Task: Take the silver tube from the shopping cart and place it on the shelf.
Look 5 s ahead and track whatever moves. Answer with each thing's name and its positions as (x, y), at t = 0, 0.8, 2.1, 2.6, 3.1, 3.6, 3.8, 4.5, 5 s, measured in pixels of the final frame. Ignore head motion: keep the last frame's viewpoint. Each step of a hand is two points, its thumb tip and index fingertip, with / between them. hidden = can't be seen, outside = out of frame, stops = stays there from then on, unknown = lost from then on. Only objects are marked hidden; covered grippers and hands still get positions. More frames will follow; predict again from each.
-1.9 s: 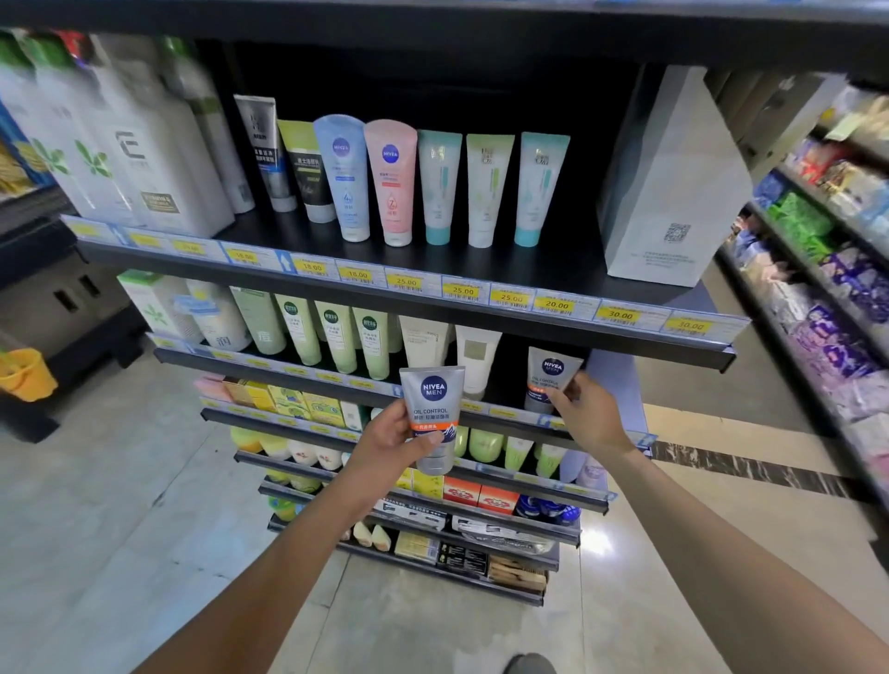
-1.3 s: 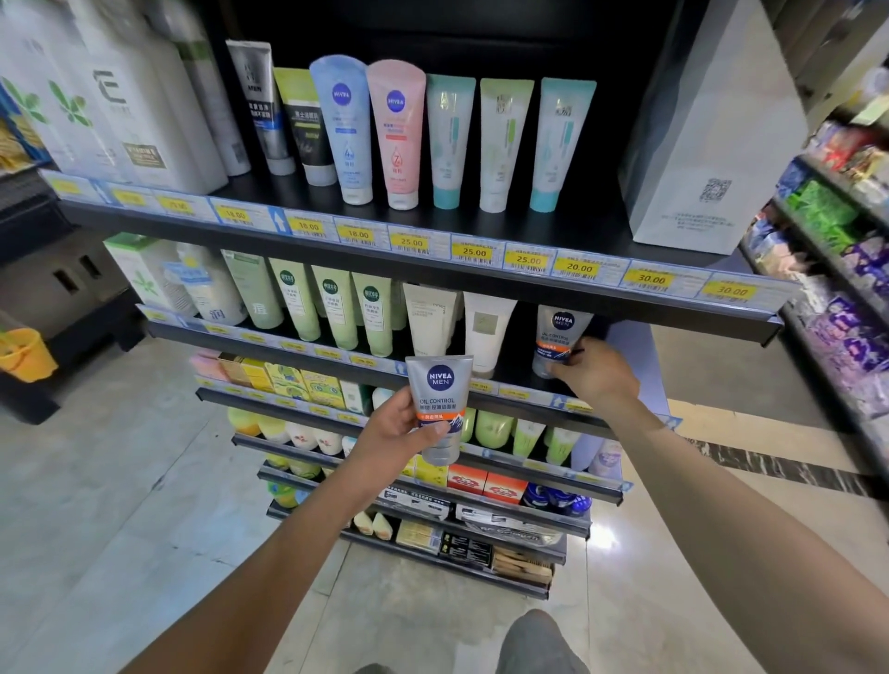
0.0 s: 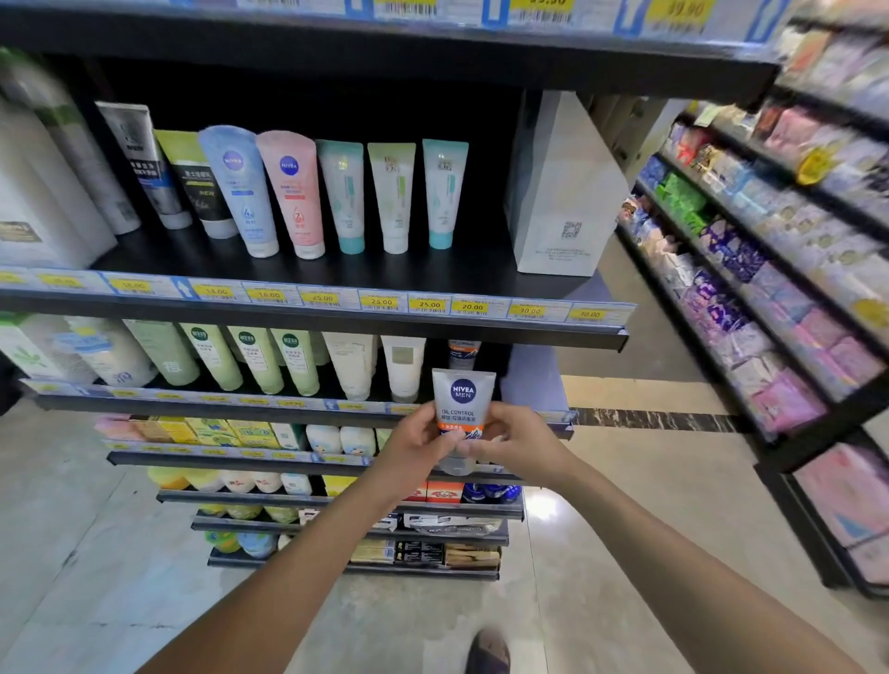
silver Nivea Men tube: (461, 416) (464, 371) (464, 356) (466, 355) (466, 355) hidden hidden hidden hidden
left hand: (462, 431)/(468, 412) (379, 457)/(381, 394) (374, 457)/(380, 397) (401, 457)/(410, 402) (637, 547)/(654, 458) outside outside unknown
right hand: (455, 447)/(456, 425) (462, 390)/(470, 373) (460, 377)/(473, 372) (485, 418)/(494, 390) (776, 557)/(801, 483) outside unknown

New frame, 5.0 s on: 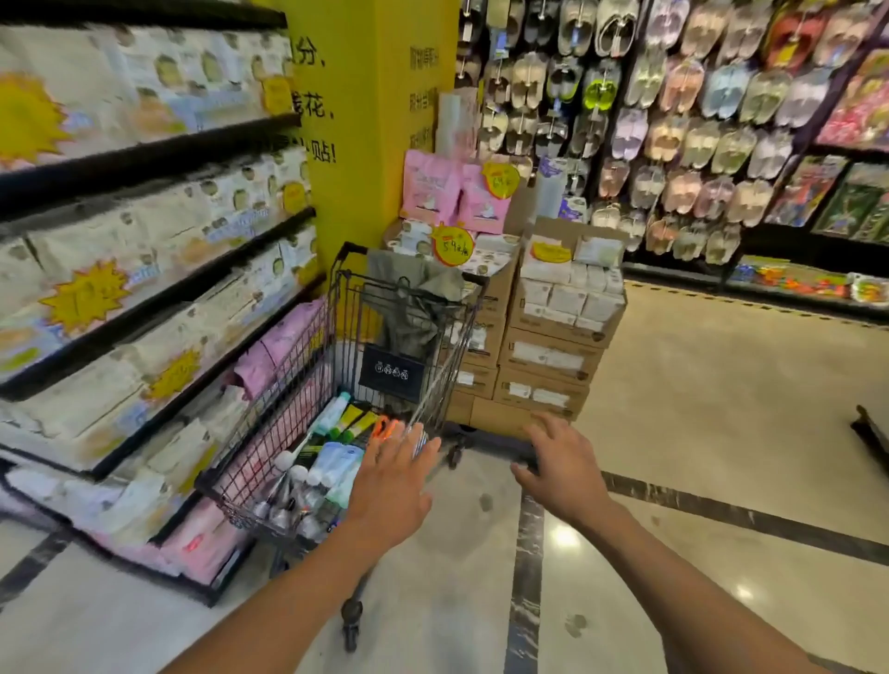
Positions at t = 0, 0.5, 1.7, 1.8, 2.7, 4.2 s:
silver Nivea Men tube: hidden hidden (278, 498) (278, 498) (279, 496) (209, 451)
silver Nivea Men tube: hidden hidden (300, 489) (300, 489) (299, 491) (237, 428)
left hand: (428, 507)/(426, 449) (353, 365)/(342, 337) (312, 505)/(292, 510) (309, 510)/(292, 513) (308, 494)/(286, 503) (248, 437)/(220, 439)
right hand: (512, 468)/(517, 430) (392, 345)/(387, 322) (334, 450)/(327, 447) (337, 453)/(330, 452) (306, 480)/(313, 479) (252, 426)/(239, 424)

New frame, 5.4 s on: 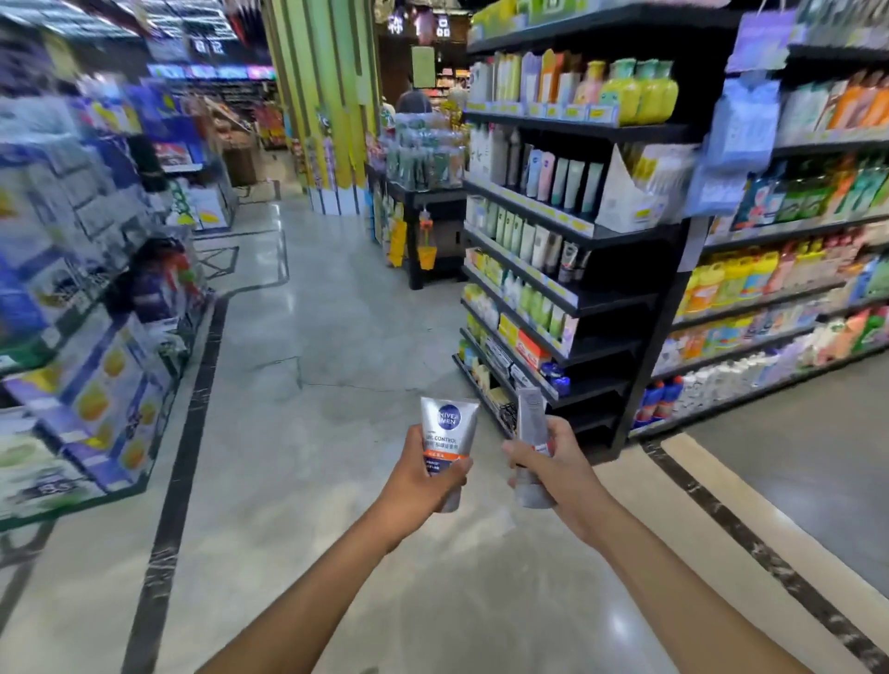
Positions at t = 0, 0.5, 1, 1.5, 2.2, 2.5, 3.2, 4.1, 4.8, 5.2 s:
silver Nivea Men tube: (446, 447) (408, 319) (411, 262) (460, 243) (518, 251) (532, 253) (554, 265) stops
silver Nivea Men tube: (531, 445) (459, 312) (455, 258) (492, 248) (537, 262) (546, 268) (558, 275) (556, 277) (560, 269) (582, 277)
left hand: (467, 461)/(444, 442) (424, 327)/(408, 322) (420, 271)/(411, 262) (465, 251)/(460, 244) (514, 255)/(519, 247) (531, 255)/(534, 250) (554, 269)/(553, 262) (556, 274)/(558, 266) (533, 282)/(544, 269) (528, 287)/(542, 269)
right hand: (502, 449)/(523, 428) (459, 305)/(451, 302) (441, 262)/(448, 260) (481, 252)/(489, 248) (525, 263)/(536, 260) (535, 269)/(547, 268) (548, 274)/(561, 273) (545, 277)/(559, 276) (554, 274)/(563, 265) (571, 280)/(587, 277)

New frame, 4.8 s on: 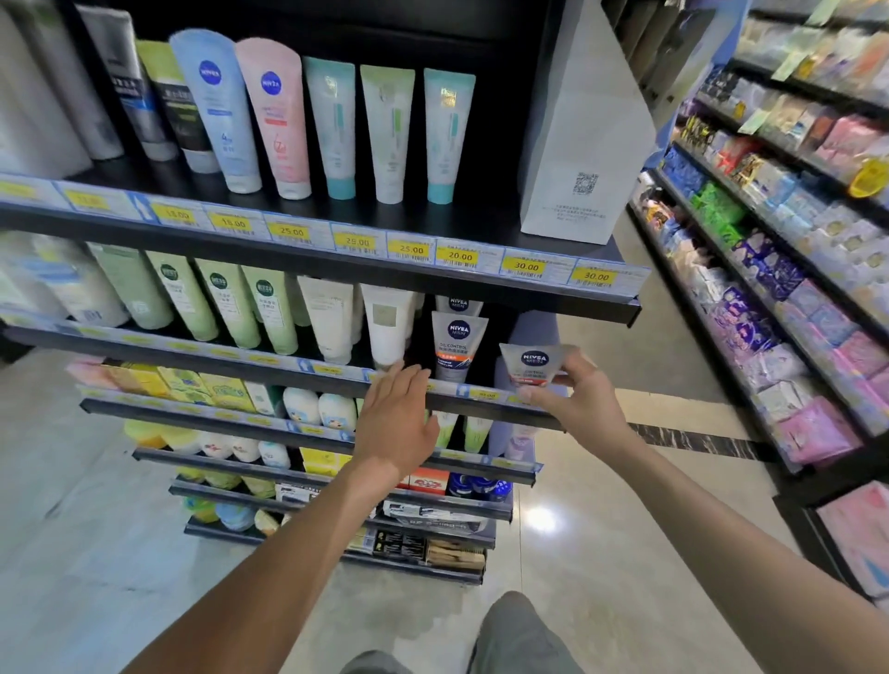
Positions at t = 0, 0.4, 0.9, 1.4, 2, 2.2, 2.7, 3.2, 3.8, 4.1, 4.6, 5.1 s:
silver Nivea Men tube: (531, 374) (525, 345) (529, 343) (516, 326) (515, 330) (515, 330) (515, 330) hidden hidden hidden hidden hidden
left hand: (433, 410)/(423, 363) (424, 424)/(422, 366) (421, 433)/(421, 371) (421, 430)/(422, 371) (431, 423)/(430, 361) (440, 431)/(444, 366) (638, 502)/(651, 397) outside unknown
right hand: (523, 389)/(531, 360) (515, 365)/(528, 340) (514, 371)/(529, 349) (501, 347)/(517, 322) (527, 356)/(545, 337) (540, 379)/(553, 360) (778, 490)/(810, 423) unknown

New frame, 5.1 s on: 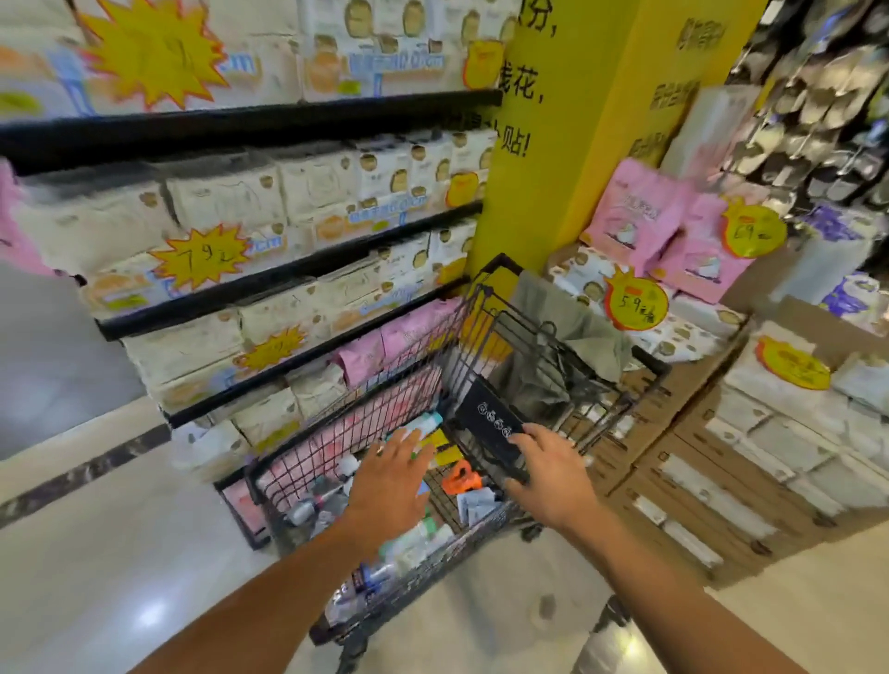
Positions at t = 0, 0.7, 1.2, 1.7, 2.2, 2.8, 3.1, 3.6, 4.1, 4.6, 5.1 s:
silver Nivea Men tube: hidden hidden (334, 504) (334, 506) (285, 483) (252, 524) (242, 526) (203, 530) outside hidden hidden
silver Nivea Men tube: hidden hidden (312, 489) (312, 489) (307, 501) (301, 515) (302, 502) (273, 462) (59, 580) hidden hidden
left hand: (424, 503)/(424, 451) (347, 489)/(327, 461) (328, 532)/(325, 521) (333, 524)/(319, 523) (300, 508)/(271, 500) (274, 536)/(237, 541) (269, 534)/(238, 542) (238, 527)/(206, 522) outside unknown
right hand: (503, 482)/(511, 437) (393, 426)/(393, 413) (387, 477)/(383, 461) (376, 473)/(370, 459) (344, 480)/(331, 464) (319, 502)/(296, 493) (316, 508)/(302, 497) (272, 456)/(254, 461) (107, 578)/(22, 569) unknown

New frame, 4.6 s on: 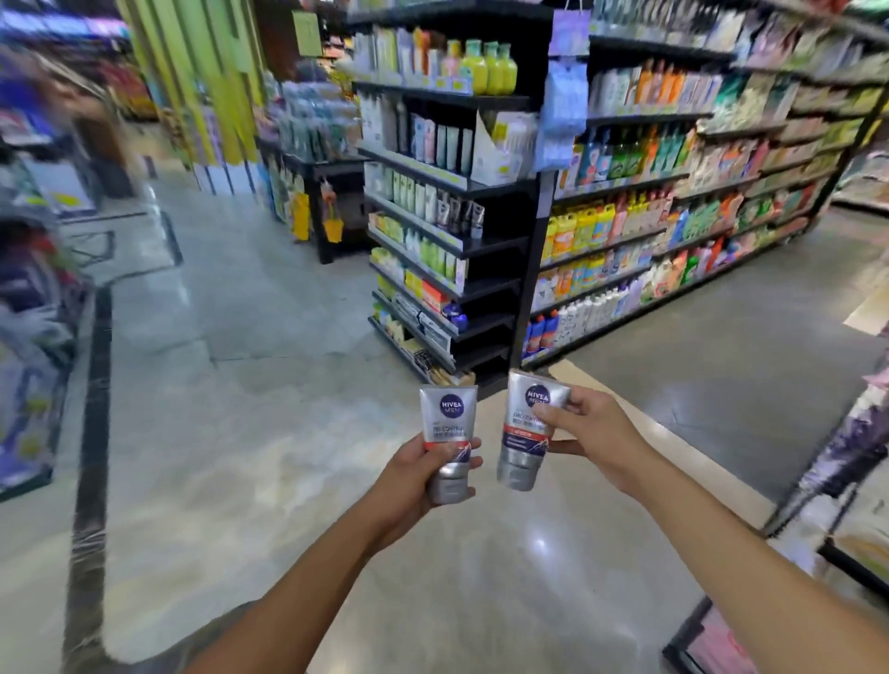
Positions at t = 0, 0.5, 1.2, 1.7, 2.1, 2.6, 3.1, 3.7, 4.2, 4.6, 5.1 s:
silver Nivea Men tube: (449, 439) (336, 363) (290, 269) (317, 223) (372, 212) (403, 209) (407, 211) (407, 219) (411, 217) (423, 215) (436, 216)
silver Nivea Men tube: (529, 428) (372, 352) (321, 258) (355, 221) (410, 217) (437, 212) (462, 219) (468, 227) (469, 226) (453, 206) (453, 206)
left hand: (459, 446)/(465, 435) (366, 362)/(360, 355) (306, 269)/(302, 268) (322, 222)/(326, 229) (373, 221)/(375, 218) (400, 216)/(404, 214) (400, 212)/(403, 217) (400, 222)/(402, 223) (404, 220)/(407, 220) (417, 218)/(420, 217) (431, 222)/(434, 218)
right hand: (536, 411)/(533, 401) (372, 336)/(373, 330) (325, 265)/(322, 260) (354, 226)/(356, 224) (407, 222)/(410, 223) (436, 219)/(439, 213) (460, 220)/(467, 221) (461, 236)/(471, 235) (462, 234)/(475, 234) (448, 220)/(451, 219) (430, 218)/(436, 214)

